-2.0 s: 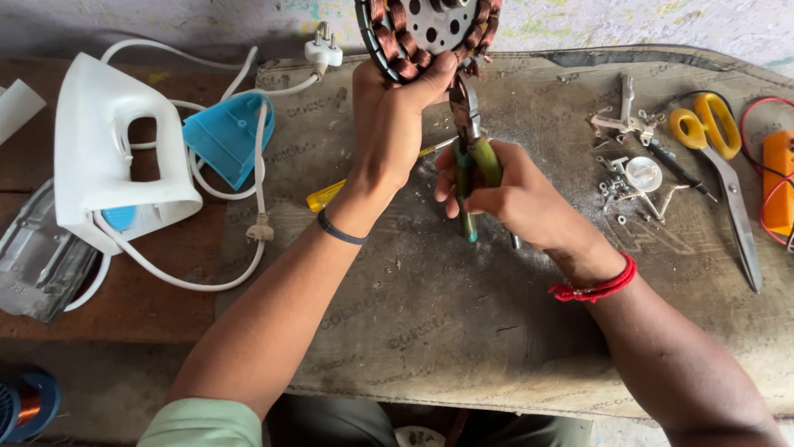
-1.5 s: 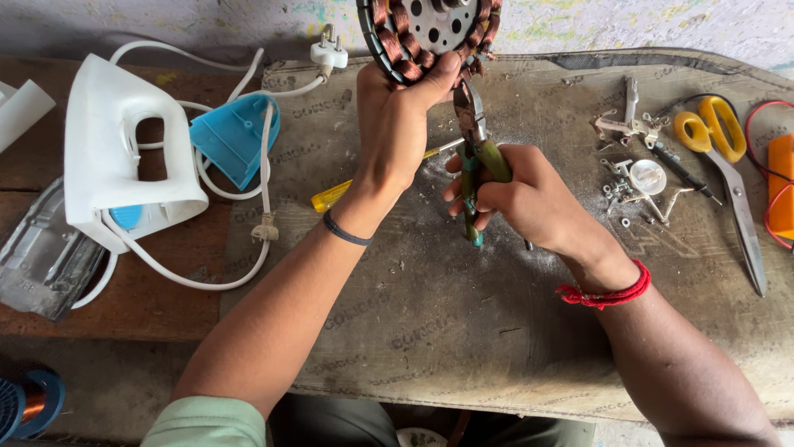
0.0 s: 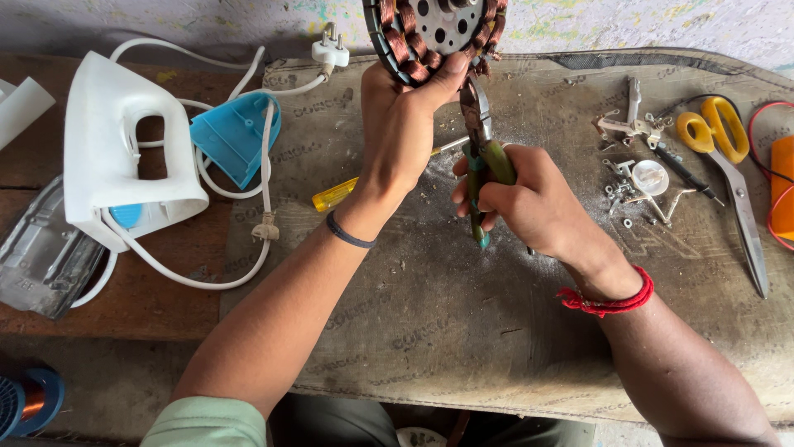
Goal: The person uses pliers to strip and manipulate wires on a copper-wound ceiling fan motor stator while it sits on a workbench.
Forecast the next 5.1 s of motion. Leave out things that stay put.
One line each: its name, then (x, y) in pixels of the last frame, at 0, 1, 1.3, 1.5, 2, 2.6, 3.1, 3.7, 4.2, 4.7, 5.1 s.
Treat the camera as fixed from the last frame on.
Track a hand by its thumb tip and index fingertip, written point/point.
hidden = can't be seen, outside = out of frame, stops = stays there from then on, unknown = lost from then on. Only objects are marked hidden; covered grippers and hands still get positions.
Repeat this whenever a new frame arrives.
copper-wound fan motor stator: (438, 27) (444, 28) (448, 30) (427, 24) (424, 24) (433, 28) (428, 29) stops
green-handled cutting pliers: (481, 147) (493, 147) (511, 134) (490, 134) (477, 135) (484, 141) (475, 144) (475, 138) stops
left hand: (456, 60)/(463, 67) (464, 60)/(469, 42) (459, 54)/(467, 45) (449, 47)/(459, 37) (447, 49)/(444, 52) (453, 54)/(456, 51) (447, 56)/(449, 44) (445, 50)/(449, 52) (444, 51)/(441, 65) (448, 51)/(443, 74) (447, 53)/(451, 66)
right hand: (487, 194)/(459, 178) (456, 181)/(479, 177) (504, 148)/(518, 130) (486, 195)/(484, 138) (491, 201)/(457, 159) (442, 203)/(457, 199) (449, 195)/(446, 184) (485, 194)/(453, 165) (484, 192)/(457, 170) stops

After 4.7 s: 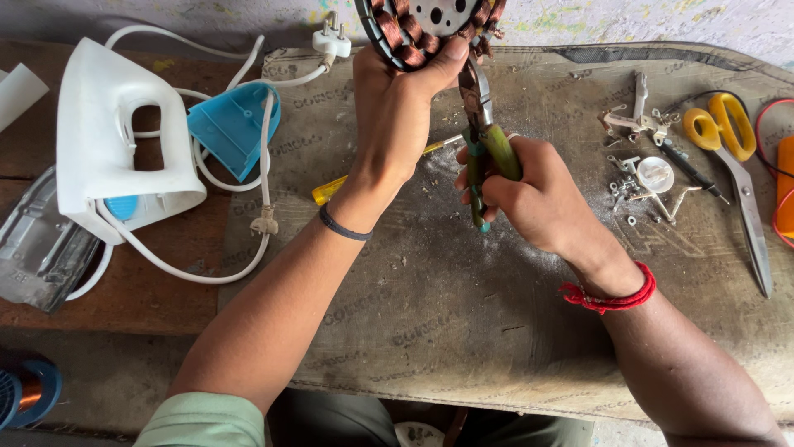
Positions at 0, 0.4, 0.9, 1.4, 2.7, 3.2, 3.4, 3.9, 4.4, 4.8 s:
green-handled cutting pliers: (483, 132) (484, 132) (484, 133) (489, 139) (489, 134) (492, 138) (501, 131) (487, 136) (489, 140) (497, 132)
left hand: (455, 42)/(449, 65) (454, 44)/(458, 57) (452, 42)/(446, 67) (461, 43)/(448, 60) (461, 49)/(460, 63) (465, 52)/(463, 45) (464, 46)/(451, 52) (460, 49)/(456, 52) (463, 51)/(459, 60) (464, 44)/(450, 56)
right hand: (494, 188)/(465, 167) (492, 187)/(465, 166) (491, 185)/(467, 168) (442, 191)/(474, 189) (490, 188)/(470, 165) (439, 187)/(479, 185) (484, 155)/(506, 144) (497, 185)/(468, 163) (445, 199)/(471, 200) (472, 158)/(499, 147)

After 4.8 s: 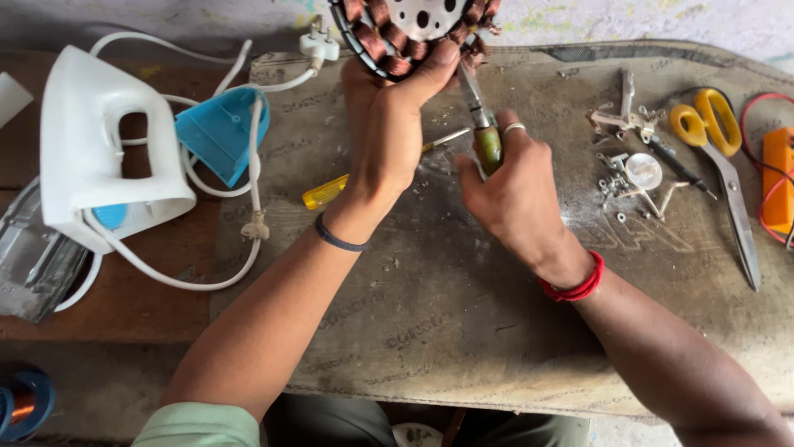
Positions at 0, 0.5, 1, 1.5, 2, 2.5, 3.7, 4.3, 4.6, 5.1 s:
copper-wound fan motor stator: (416, 22) (409, 22) (425, 24) (432, 30) (426, 25) (418, 22) (411, 23) (416, 26) (410, 23) (404, 18)
green-handled cutting pliers: (486, 130) (473, 133) (484, 133) (482, 140) (478, 133) (473, 131) (472, 134) (477, 138) (473, 138) (478, 125)
left hand: (446, 42)/(433, 54) (437, 48)/(432, 59) (447, 63)/(451, 65) (455, 57)/(456, 58) (449, 47)/(438, 74) (442, 41)/(429, 70) (435, 48)/(432, 76) (442, 48)/(428, 82) (431, 47)/(436, 50) (429, 47)/(428, 51)
right hand: (462, 157)/(488, 145) (486, 188)/(447, 152) (493, 185)/(457, 160) (433, 201)/(467, 193) (439, 177)/(471, 168) (485, 187)/(455, 172) (486, 189)/(454, 165) (469, 182)/(464, 177) (430, 190)/(460, 192) (486, 170)/(469, 149)

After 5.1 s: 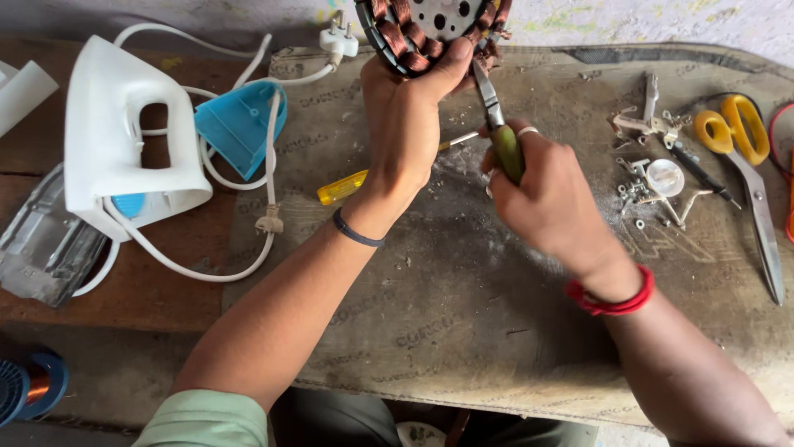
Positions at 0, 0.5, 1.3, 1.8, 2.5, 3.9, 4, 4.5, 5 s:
copper-wound fan motor stator: (434, 21) (450, 31) (455, 32) (436, 23) (440, 20) (480, 23) (482, 21) (469, 21) (480, 26)
green-handled cutting pliers: (500, 128) (499, 138) (503, 138) (504, 128) (495, 145) (524, 155) (521, 153) (507, 154) (509, 158)
left hand: (457, 49)/(456, 53) (468, 63)/(470, 67) (480, 57)/(483, 51) (463, 44)/(433, 77) (461, 49)/(464, 38) (475, 76)/(473, 56) (468, 77)/(468, 56) (465, 66)/(469, 48) (470, 78)/(471, 62)
right hand: (506, 173)/(489, 151) (507, 193)/(478, 166) (455, 176)/(496, 170) (509, 151)/(505, 117) (504, 186)/(474, 132) (555, 208)/(492, 162) (551, 207)/(490, 158) (527, 215)/(478, 141) (519, 210)/(474, 158)

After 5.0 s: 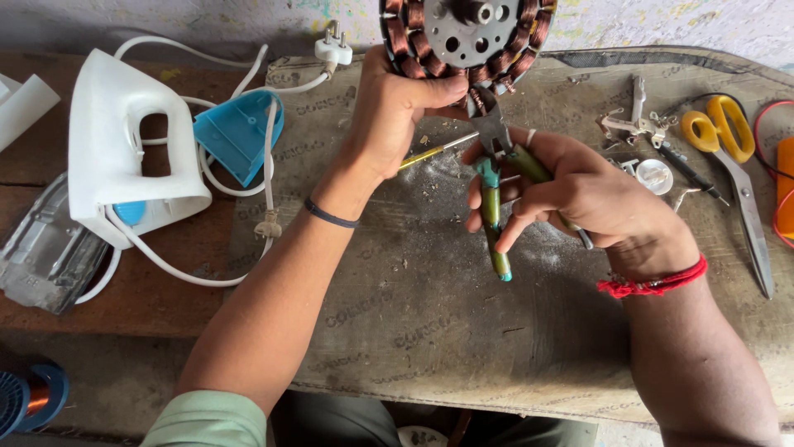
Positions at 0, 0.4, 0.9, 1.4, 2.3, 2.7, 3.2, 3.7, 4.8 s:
copper-wound fan motor stator: (469, 29) (473, 29) (444, 22) (482, 25) (482, 36) (480, 36) (449, 61) (464, 77) (460, 82)
green-handled cutting pliers: (501, 158) (506, 169) (498, 182) (502, 164) (509, 163) (505, 165) (579, 113) (588, 112) (551, 119)
left hand: (461, 80)/(461, 64) (460, 91)/(442, 67) (448, 49)/(483, 38) (478, 71)/(515, 70) (479, 64)/(492, 71) (479, 72)/(490, 76) (460, 86)/(468, 89) (465, 89)/(444, 121) (470, 101)/(437, 141)
right hand: (512, 208)/(467, 159) (532, 227)/(487, 207) (525, 235)/(457, 202) (524, 219)/(461, 174) (485, 189)/(479, 185) (496, 190)/(463, 172) (592, 113)/(565, 87) (598, 108)/(569, 92) (553, 135)/(532, 129)

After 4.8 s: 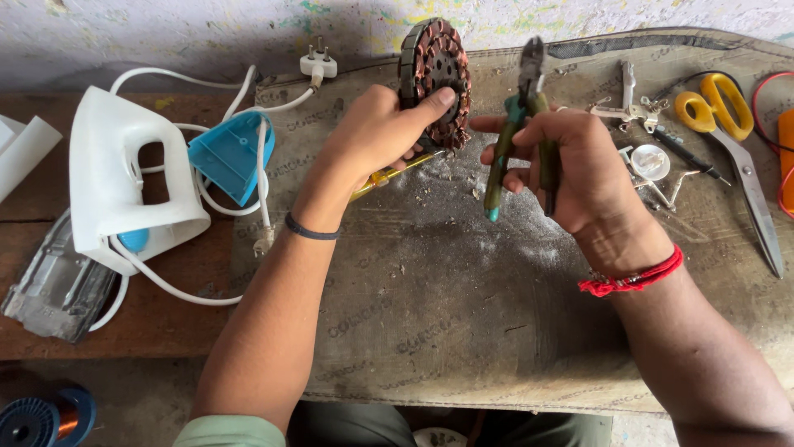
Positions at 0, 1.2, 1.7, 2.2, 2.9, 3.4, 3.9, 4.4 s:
copper-wound fan motor stator: (435, 84) (403, 45) (415, 49) (431, 33) (415, 26) (409, 29) (404, 28) (387, 25)
green-handled cutting pliers: (526, 114) (459, 154) (462, 157) (468, 148) (470, 147) (473, 144) (480, 132) (451, 143)
left hand: (447, 103)/(420, 145) (419, 66)/(427, 85) (432, 78)/(433, 97) (436, 73)/(444, 77) (430, 68)/(433, 61) (426, 64)/(430, 60) (422, 55)/(431, 53) (407, 52)/(408, 55)
right hand: (530, 130)/(510, 125) (472, 195)/(440, 146) (476, 192)/(446, 153) (481, 192)/(448, 140) (466, 213)/(442, 165) (438, 184)/(453, 185) (453, 176)/(471, 137) (466, 200)/(432, 157)

